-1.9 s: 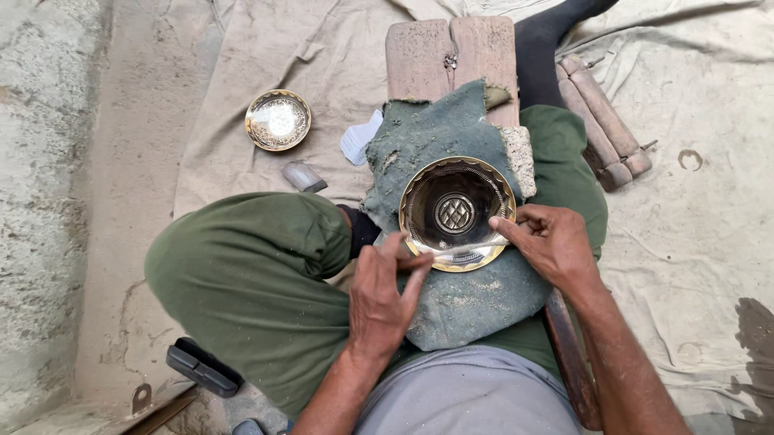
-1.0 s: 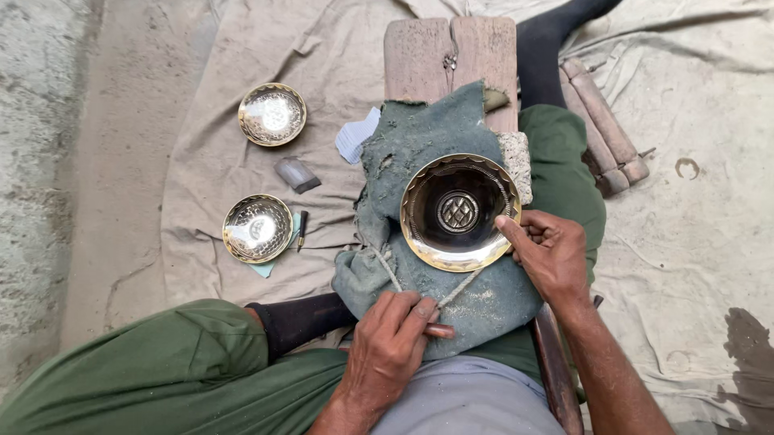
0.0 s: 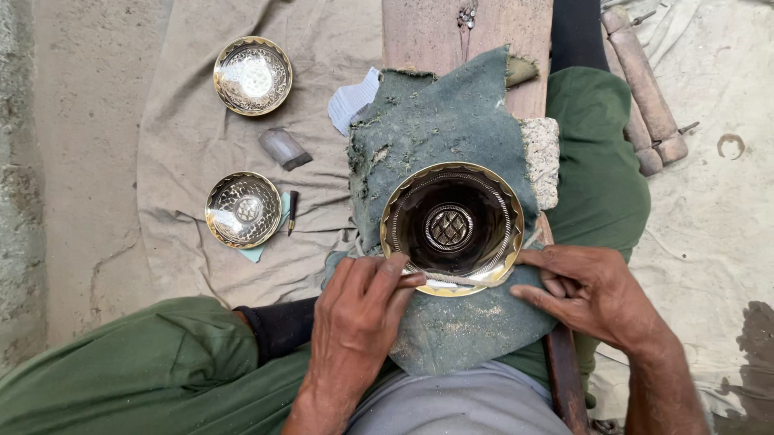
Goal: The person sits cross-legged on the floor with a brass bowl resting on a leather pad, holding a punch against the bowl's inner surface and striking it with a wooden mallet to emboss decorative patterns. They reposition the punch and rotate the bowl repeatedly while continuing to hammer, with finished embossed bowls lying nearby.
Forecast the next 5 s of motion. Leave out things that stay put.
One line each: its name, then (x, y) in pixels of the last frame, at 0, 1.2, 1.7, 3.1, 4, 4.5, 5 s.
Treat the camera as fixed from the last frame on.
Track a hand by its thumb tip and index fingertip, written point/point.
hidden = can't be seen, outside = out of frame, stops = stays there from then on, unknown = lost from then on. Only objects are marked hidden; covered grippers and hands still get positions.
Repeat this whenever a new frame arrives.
large brass bowl with dark interior: (452, 228) (464, 217) stops
small metal punch: (409, 280) (460, 214) (454, 223) (428, 288) (465, 221) (447, 216) (478, 218)
dark wooden mallet stick: (562, 369) (659, 246) (627, 198) (580, 387) (624, 317) (678, 164) (607, 224)
thin pale cord: (453, 280) (466, 261) stops
left hand: (412, 289)/(403, 257) (473, 238)/(458, 194) (472, 241)/(450, 206) (415, 302)/(415, 272) (469, 251)/(464, 211) (466, 239)/(446, 202) (481, 245)/(468, 202)
right hand: (518, 288)/(519, 260) (613, 326)/(626, 272) (683, 239)/(688, 185) (586, 351)/(608, 315) (601, 352)/(645, 290) (608, 270)/(639, 249) (646, 262)/(659, 232)

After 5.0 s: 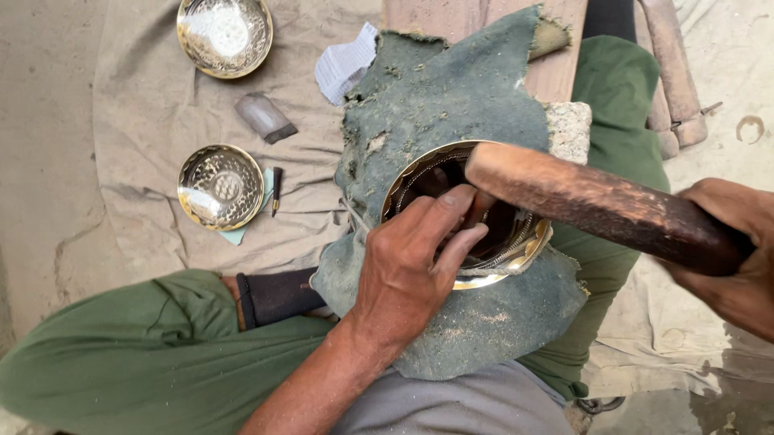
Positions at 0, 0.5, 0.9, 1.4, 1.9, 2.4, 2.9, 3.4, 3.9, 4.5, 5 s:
small metal punch: (480, 205) (534, 232) (544, 262) (464, 192) (463, 201) (450, 213) (507, 211) (525, 231) (466, 200) (476, 208) (519, 217)
dark wooden mallet stick: (611, 208) (700, 290) (675, 353) (714, 300) (677, 95) (724, 87) (659, 203) (643, 263) (680, 127) (730, 203) (617, 246)
left hand: (482, 234)/(471, 188) (497, 248)/(550, 219) (517, 255)/(565, 260) (469, 227)/(458, 175) (467, 229)/(455, 189) (463, 230)/(445, 196) (486, 231)/(509, 186) (482, 225)/(530, 211) (462, 227)/(455, 184) (473, 231)/(468, 191) (487, 229)/(512, 191)
right hand: (646, 249)/(665, 219) (607, 336)/(627, 321) (575, 350)/(601, 343) (632, 302)/(659, 270) (660, 209)/(681, 184) (669, 184)/(692, 167) (623, 287)/(642, 264) (617, 301)/(639, 289) (640, 221)/(658, 191) (652, 191)/(679, 195) (618, 298)/(650, 297)

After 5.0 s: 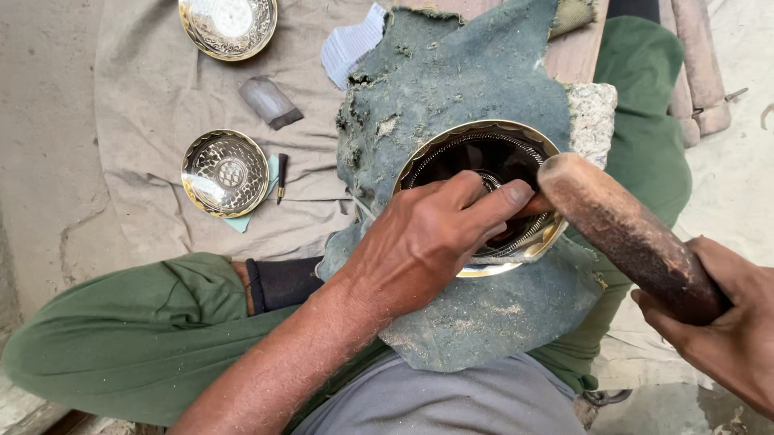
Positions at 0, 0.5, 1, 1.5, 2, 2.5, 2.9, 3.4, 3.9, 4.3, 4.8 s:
large brass bowl with dark interior: (480, 198) (480, 198) (480, 198) (480, 198) (480, 198) (480, 198) (480, 198) (480, 198) (480, 198) (480, 198) (470, 178)
small metal punch: (532, 207) (548, 242) (489, 195) (523, 205) (551, 239) (486, 191) (448, 202) (470, 198) (496, 198) (542, 211) (434, 125)
dark wooden mallet stick: (629, 238) (694, 326) (727, 335) (728, 193) (620, 294) (728, 298) (581, 169) (640, 133) (636, 223) (628, 262) (561, 88)
left hand: (498, 219)/(525, 179) (529, 239)/(566, 230) (484, 229)/(484, 179) (500, 242)/(514, 194) (495, 231)/(544, 220) (479, 225)/(477, 174) (459, 222)/(438, 191) (474, 223)/(469, 186) (486, 221)/(491, 176) (491, 218)/(528, 187) (407, 165)/(414, 120)
right hand: (628, 291)/(662, 290) (592, 344)/(614, 335) (649, 324)/(674, 304) (654, 285)/(679, 271) (604, 354)/(621, 320) (668, 285)/(718, 233) (664, 213)/(639, 161) (691, 220)/(701, 183) (678, 274)/(708, 257) (627, 317)/(649, 296) (546, 168)/(581, 165)

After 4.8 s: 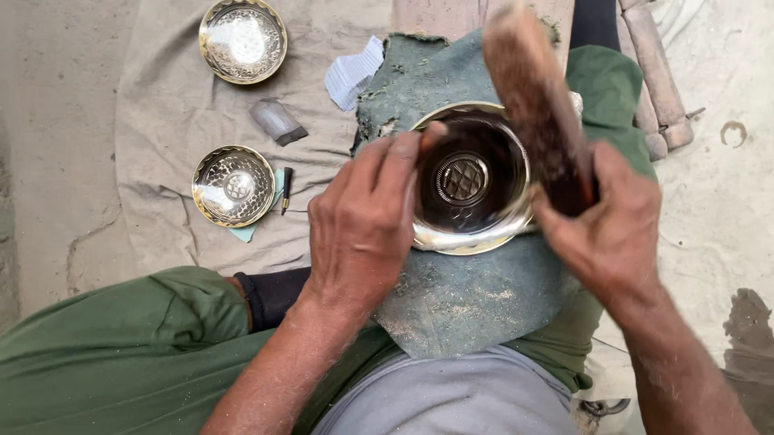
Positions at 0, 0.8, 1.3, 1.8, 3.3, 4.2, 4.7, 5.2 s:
large brass bowl with dark interior: (462, 179) (459, 177) (458, 172) (455, 184) (477, 194) stops
small metal punch: (429, 138) (372, 207) (373, 205) (445, 329) (466, 200) (459, 205) (509, 197) (550, 245)
dark wooden mallet stick: (541, 109) (579, 73) (543, 75) (504, 111) (734, 217) (712, 116) (649, 212) (667, 314)
thin pale cord: (460, 243) (460, 243) (460, 243) (456, 289) (484, 244) stops
left hand: (405, 175)/(411, 133) (380, 232)/(372, 197) (369, 225)/(375, 196) (437, 316)/(430, 307) (473, 226)/(468, 188) (477, 216)/(458, 184) (495, 227)/(498, 180) (523, 242)/(553, 233)
right hand: (532, 180)/(563, 177) (539, 146)/(575, 147) (523, 153)/(552, 143) (515, 166)/(540, 151) (648, 291)/(676, 217) (643, 227)/(671, 228) (655, 260)/(671, 256) (603, 327)/(627, 328)

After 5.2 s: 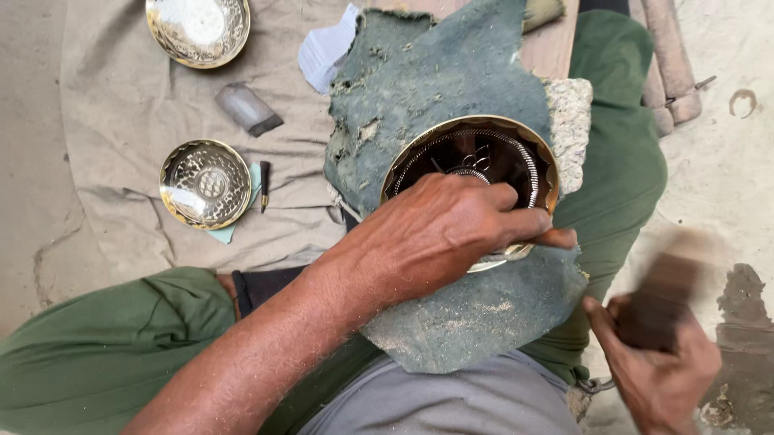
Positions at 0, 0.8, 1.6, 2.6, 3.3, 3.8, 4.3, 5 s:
small metal punch: (548, 237) (470, 182) (468, 192) (531, 213) (450, 182) (425, 187) (470, 173) (539, 198)
dark wooden mallet stick: (663, 294) (698, 117) (629, 133) (605, 238) (662, 97) (563, 148) (769, 90) (644, 236)
left hand: (518, 235)/(550, 224) (468, 206)/(461, 161) (472, 209)/(458, 176) (489, 205)/(536, 190) (455, 201)/(441, 163) (441, 202)/(416, 176) (468, 199)/(463, 157) (488, 200)/(549, 183)
right hand: (598, 308)/(622, 308) (649, 234)/(671, 182) (690, 200)/(691, 173) (611, 281)/(644, 239) (656, 185)/(673, 134) (641, 160)/(609, 82) (693, 146)/(688, 140) (613, 299)/(629, 276)

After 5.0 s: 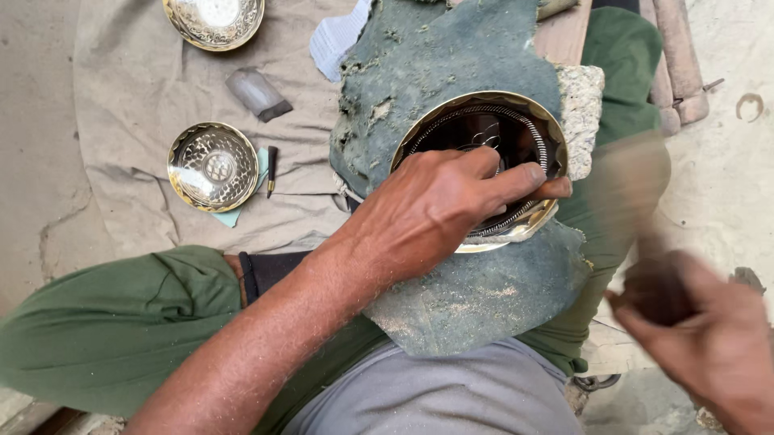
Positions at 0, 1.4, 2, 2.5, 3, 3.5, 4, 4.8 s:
small metal punch: (545, 190) (538, 186) (512, 180) (480, 181) (432, 179) (437, 174) (477, 160) (442, 234)
dark wooden mallet stick: (647, 236) (691, 208) (694, 292) (609, 199) (558, 139) (680, 93) (711, 258) (584, 125)
left hand: (494, 191)/(556, 175) (495, 202)/(529, 173) (486, 212)/(504, 174) (468, 203)/(472, 154) (448, 198)/(427, 168) (450, 195)/(429, 162) (473, 184)/(474, 131) (417, 252)/(436, 214)
right hand: (614, 298)/(631, 276) (639, 267)/(656, 255) (597, 316)/(618, 298) (654, 235)/(663, 196) (626, 182)/(614, 120) (653, 178)/(651, 141) (674, 207)/(703, 198) (530, 219)/(564, 197)

